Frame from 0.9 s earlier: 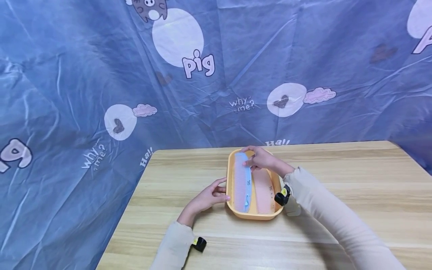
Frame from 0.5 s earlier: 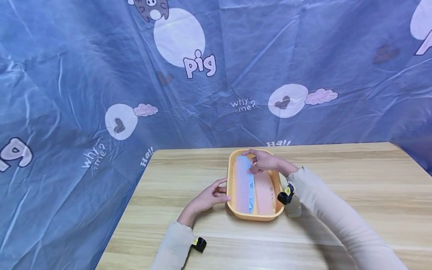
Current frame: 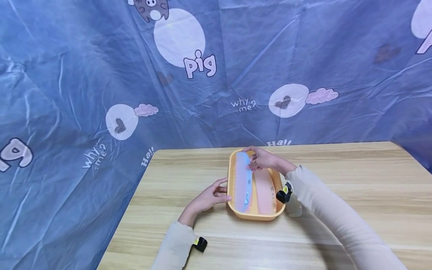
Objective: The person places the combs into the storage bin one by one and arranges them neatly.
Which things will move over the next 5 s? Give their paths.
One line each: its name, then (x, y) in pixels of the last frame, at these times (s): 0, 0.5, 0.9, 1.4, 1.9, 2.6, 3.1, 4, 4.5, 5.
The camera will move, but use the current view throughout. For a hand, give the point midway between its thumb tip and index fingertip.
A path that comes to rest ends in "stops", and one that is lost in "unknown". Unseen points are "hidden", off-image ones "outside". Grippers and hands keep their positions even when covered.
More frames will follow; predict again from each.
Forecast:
right hand: (249, 160) (250, 162) (249, 161) (252, 154) (266, 151) (282, 157) (287, 164) (284, 172) (288, 173) (290, 175)

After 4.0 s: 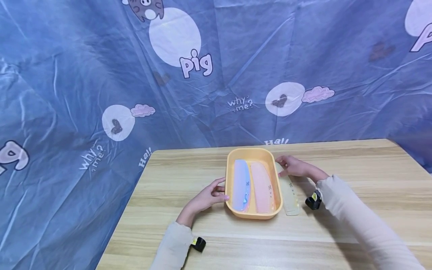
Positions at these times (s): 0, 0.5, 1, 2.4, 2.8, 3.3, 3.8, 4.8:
pale yellow comb: (288, 189) (291, 188) (292, 190) (297, 190) (300, 181) (293, 171) (275, 172) (265, 182)
right hand: (282, 170) (285, 171) (288, 173) (301, 166) (305, 155) (301, 146) (281, 146) (268, 158)

